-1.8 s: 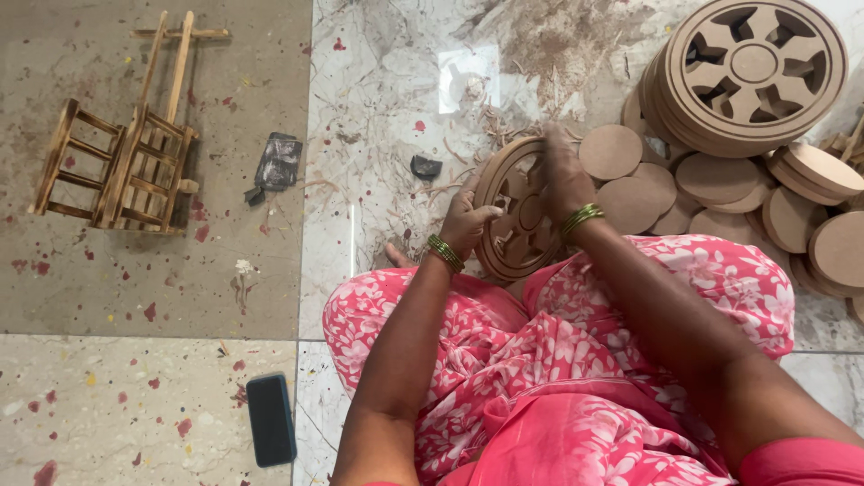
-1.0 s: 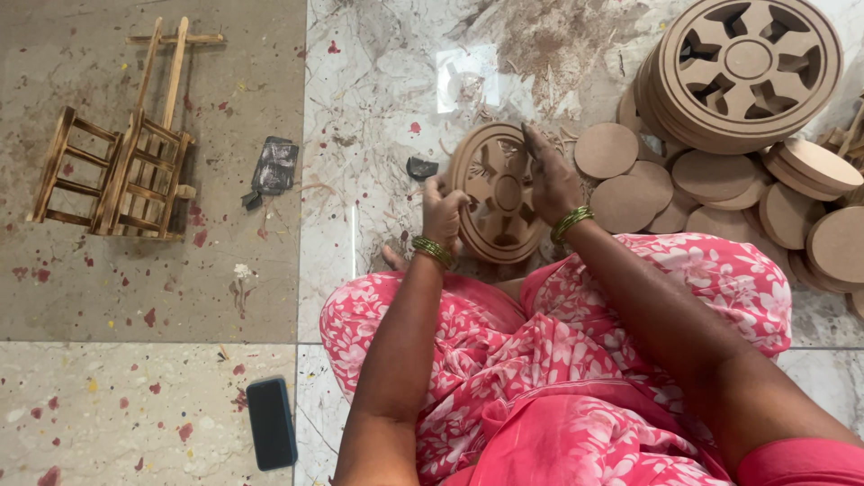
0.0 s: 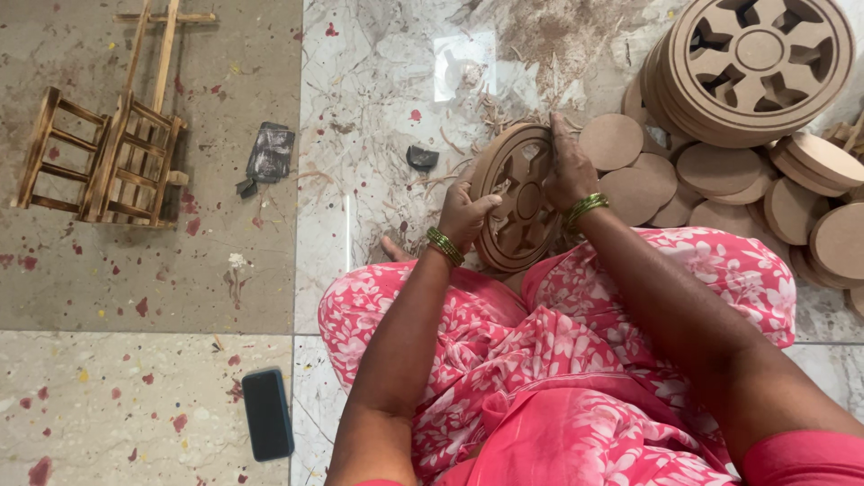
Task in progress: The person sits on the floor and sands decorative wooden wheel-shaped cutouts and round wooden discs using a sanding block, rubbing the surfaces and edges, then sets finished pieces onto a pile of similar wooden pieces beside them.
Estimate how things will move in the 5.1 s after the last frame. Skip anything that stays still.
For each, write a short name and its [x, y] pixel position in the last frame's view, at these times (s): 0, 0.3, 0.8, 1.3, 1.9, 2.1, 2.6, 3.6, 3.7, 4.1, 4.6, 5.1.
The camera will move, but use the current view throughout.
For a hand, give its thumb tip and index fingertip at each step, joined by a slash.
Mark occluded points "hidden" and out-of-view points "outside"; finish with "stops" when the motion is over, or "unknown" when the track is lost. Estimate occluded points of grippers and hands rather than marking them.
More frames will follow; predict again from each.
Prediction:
carved wooden wheel: [522, 200] [523, 201] [521, 198] [521, 199] [498, 179] [495, 193] [521, 199] [522, 200] [524, 199] [520, 201] [521, 200] [498, 202]
dark sanding block: [555, 128] [496, 144] [494, 146] [489, 151] [560, 138] [556, 139] [558, 138] [540, 128] [563, 142] [506, 131] [486, 147] [558, 135]
left hand: [499, 198]/[496, 156] [498, 199]/[491, 152] [496, 197]/[489, 152] [498, 197]/[492, 153] [473, 182]/[454, 142] [457, 170]/[444, 151] [492, 192]/[487, 156] [497, 198]/[495, 154] [498, 200]/[498, 159] [497, 200]/[493, 155] [498, 198]/[493, 154] [468, 167]/[464, 153]
right hand: [558, 164]/[556, 110] [507, 180]/[487, 152] [509, 189]/[487, 161] [515, 186]/[483, 157] [564, 158]/[566, 108] [560, 159]/[562, 112] [554, 173]/[571, 127] [539, 148]/[538, 103] [551, 177]/[561, 131] [527, 163]/[502, 128] [505, 173]/[484, 150] [569, 167]/[567, 126]

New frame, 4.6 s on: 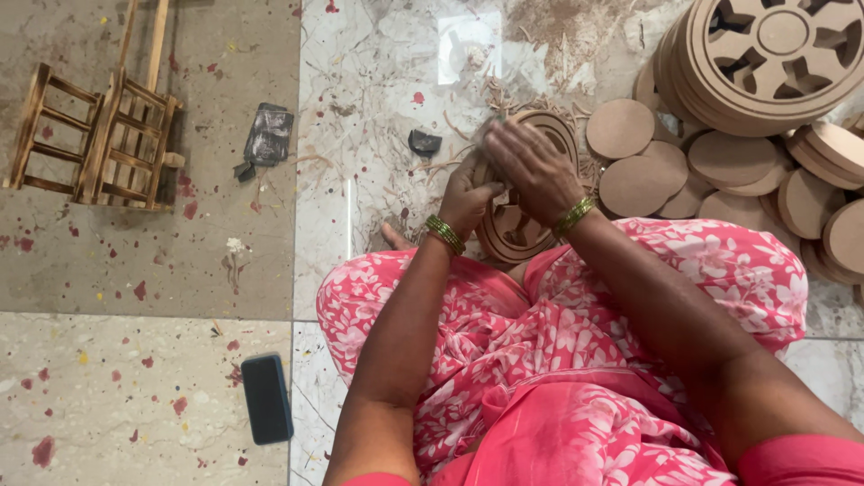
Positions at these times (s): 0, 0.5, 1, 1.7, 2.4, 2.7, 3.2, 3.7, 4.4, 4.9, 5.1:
carved wooden wheel: [525, 188] [501, 190] [522, 183] [526, 188] [526, 188] [525, 189] [501, 164] [521, 184] stops
dark sanding block: [490, 132] [565, 121] [534, 113] [500, 125] [480, 142] [575, 148] [574, 118] [558, 123] [535, 104] [567, 118] [492, 129]
left hand: [501, 186]/[498, 140] [471, 153]/[468, 138] [497, 173]/[492, 152] [507, 181]/[502, 152] [507, 181]/[505, 155] [496, 179]/[496, 156] [459, 153]/[449, 145] [494, 170]/[488, 150] [506, 175]/[503, 150] [505, 178]/[503, 153] [509, 174]/[504, 142]
right hand: [510, 159]/[488, 136] [575, 154]/[574, 112] [557, 144]/[530, 100] [522, 149]/[498, 125] [508, 161]/[485, 143] [554, 169]/[560, 138] [580, 147]/[581, 97] [562, 147]/[564, 100] [551, 139]/[536, 96] [574, 147]/[567, 92] [526, 152]/[497, 132]

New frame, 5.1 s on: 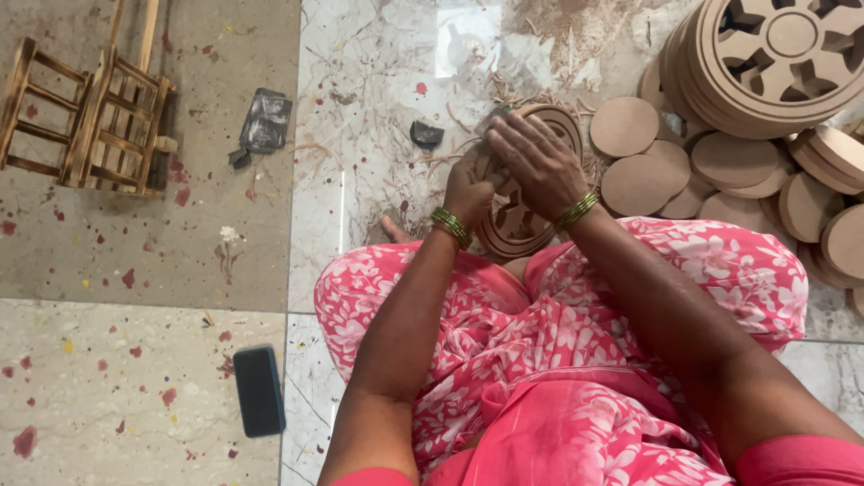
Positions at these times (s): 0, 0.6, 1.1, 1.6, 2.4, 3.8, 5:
carved wooden wheel: [525, 182] [499, 165] [525, 185] stops
dark sanding block: [494, 123] [568, 117] [528, 101] [565, 119] [488, 134] [505, 112] [540, 101]
left hand: [510, 169]/[505, 136] [471, 144]/[459, 127] [503, 167]/[502, 152] [504, 168]/[503, 149] stops
right hand: [527, 147]/[500, 126] [574, 148]/[576, 94] [540, 138]/[524, 98] [561, 147]/[570, 97] [516, 161]/[496, 132] [527, 147]/[505, 113] [555, 138]/[545, 89]

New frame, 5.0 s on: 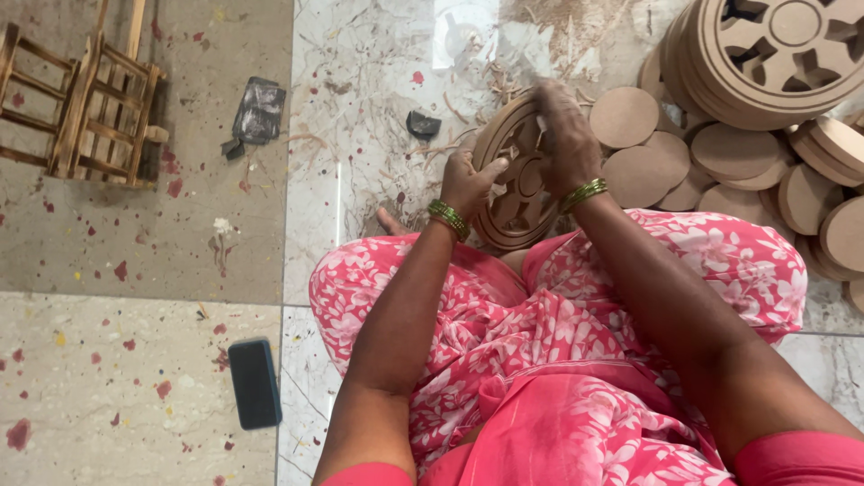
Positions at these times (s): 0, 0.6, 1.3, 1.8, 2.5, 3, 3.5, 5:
carved wooden wheel: [524, 173] [510, 156] [524, 178] [528, 177] [527, 176] [520, 171] [507, 166] [531, 175]
dark sanding block: [539, 92] [576, 113] [542, 92] [574, 111] [561, 103] [569, 121] [574, 104] [574, 105]
left hand: [505, 162]/[501, 134] [486, 148]/[479, 124] [500, 155]/[500, 139] [507, 156]/[507, 141] [504, 155]/[504, 142] [493, 151]/[489, 131] [471, 136]/[464, 137] [507, 159]/[505, 128]
right hand: [553, 129]/[544, 79] [583, 135]/[581, 80] [551, 122]/[538, 78] [570, 139]/[577, 92] [553, 130]/[565, 70] [567, 141]/[566, 104] [576, 133]/[582, 82] [573, 134]/[582, 87]

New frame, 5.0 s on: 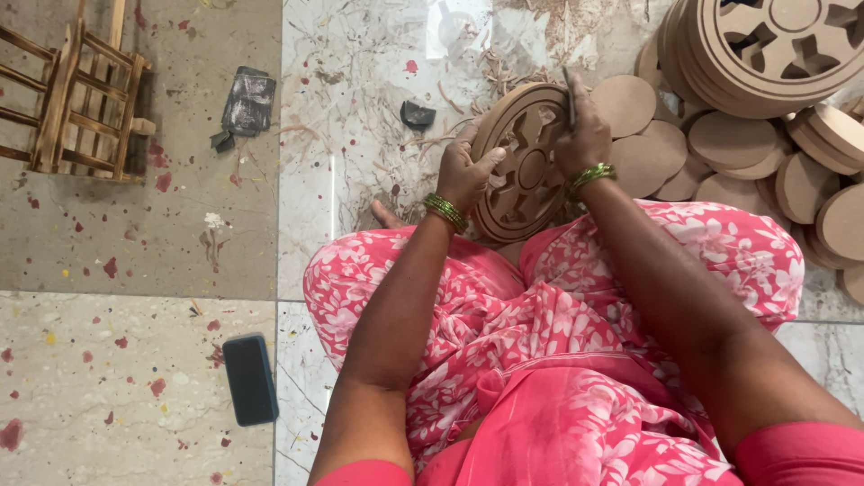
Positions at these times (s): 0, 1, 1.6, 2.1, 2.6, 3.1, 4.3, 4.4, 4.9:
carved wooden wheel: [527, 166] [499, 154] [520, 167] [519, 164] [506, 148] [491, 143] stops
dark sanding block: [570, 94] [570, 92] [490, 96] [514, 86] [552, 111] [483, 115] [512, 126] [506, 133] [490, 136]
left hand: [502, 150]/[500, 119] [468, 131]/[456, 108] [497, 150]/[496, 124] [500, 144]/[497, 120] [476, 131]/[469, 111] [458, 126]/[450, 108] [453, 130]/[446, 114] stops
right hand: [569, 124]/[578, 76] [580, 121]/[579, 67] [511, 128]/[489, 105] [538, 116]/[517, 85] [556, 136]/[550, 99] [504, 150]/[493, 112] [531, 182]/[523, 126] [526, 162]/[505, 114] [529, 174]/[499, 133]

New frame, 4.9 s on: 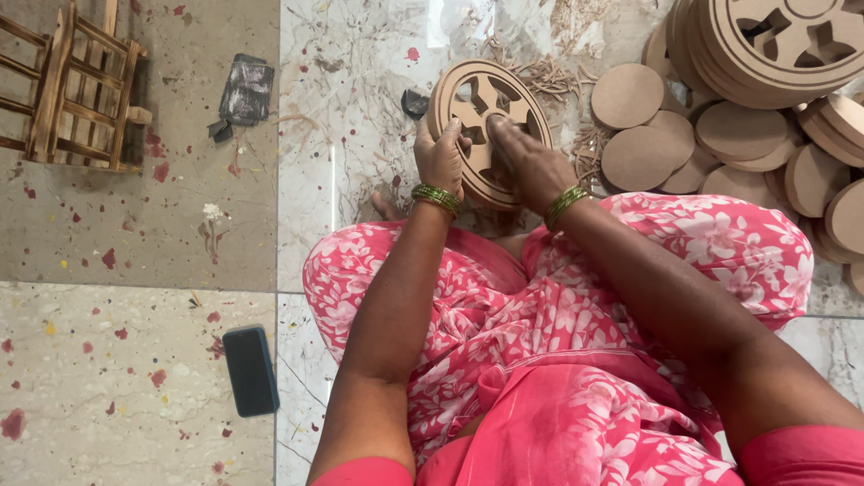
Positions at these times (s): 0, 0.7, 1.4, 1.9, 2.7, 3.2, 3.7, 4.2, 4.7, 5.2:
carved wooden wheel: [494, 132] [491, 133] [493, 132] [492, 132] [493, 131] [494, 130] [525, 113] [496, 117] [487, 122] [487, 123]
dark sanding block: [493, 127] [512, 120] [489, 137] [491, 137] [487, 133] [487, 137] [659, 60] [515, 126] [492, 126] [504, 124]
left hand: [455, 119]/[449, 106] [452, 120]/[446, 106] [455, 120]/[448, 107] [454, 120]/[447, 108] [455, 120]/[447, 108] [454, 122]/[448, 111] [511, 131]/[514, 98] [496, 145]/[457, 70] [473, 141]/[430, 77] [470, 141]/[427, 82]
right hand: [531, 166]/[502, 124] [527, 168]/[518, 109] [518, 176]/[490, 126] [516, 179]/[492, 125] [507, 177]/[493, 127] [508, 179]/[486, 130] [652, 79]/[679, 34] [524, 153]/[515, 112] [505, 156]/[498, 123] [520, 165]/[505, 121]

